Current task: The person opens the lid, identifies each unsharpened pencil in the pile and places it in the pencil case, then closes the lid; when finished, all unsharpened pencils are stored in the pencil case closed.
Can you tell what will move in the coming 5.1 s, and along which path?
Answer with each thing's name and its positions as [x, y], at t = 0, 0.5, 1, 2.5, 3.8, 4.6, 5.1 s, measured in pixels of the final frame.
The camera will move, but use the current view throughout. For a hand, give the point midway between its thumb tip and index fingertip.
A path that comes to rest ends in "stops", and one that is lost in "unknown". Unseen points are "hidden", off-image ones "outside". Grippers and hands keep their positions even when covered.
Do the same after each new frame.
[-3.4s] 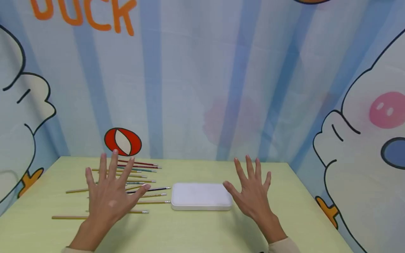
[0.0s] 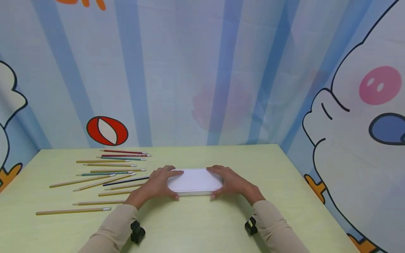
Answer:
left hand: [182, 180] [182, 180] [182, 179] [182, 178] [173, 167] stops
right hand: [208, 178] [208, 177] [208, 178] [212, 177] [216, 157] [220, 147] [223, 165]

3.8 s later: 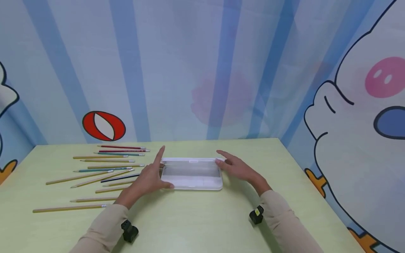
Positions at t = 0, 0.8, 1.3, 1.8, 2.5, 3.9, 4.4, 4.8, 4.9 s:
left hand: [172, 163] [173, 164] [173, 164] [174, 164] [175, 164] [167, 162] [144, 151] [135, 145] [134, 145]
right hand: [215, 153] [220, 142] [223, 160] [216, 173] stops

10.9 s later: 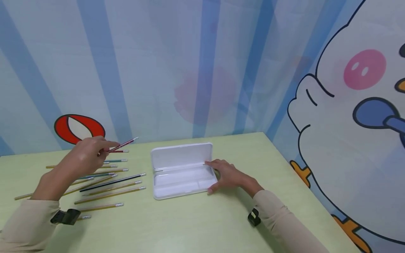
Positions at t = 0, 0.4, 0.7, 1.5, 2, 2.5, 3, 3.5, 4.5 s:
red patterned pencil: [112, 150] [123, 161] [136, 168] [163, 176] [173, 176] [178, 177] [182, 178] stops
left hand: [120, 148] [131, 159] [144, 166] [168, 171] [178, 170] [185, 171] [190, 173] stops

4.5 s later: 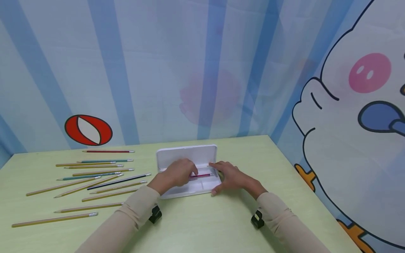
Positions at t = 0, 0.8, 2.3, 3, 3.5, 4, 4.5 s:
left hand: [195, 173] [188, 169] [106, 159] [90, 161] stops

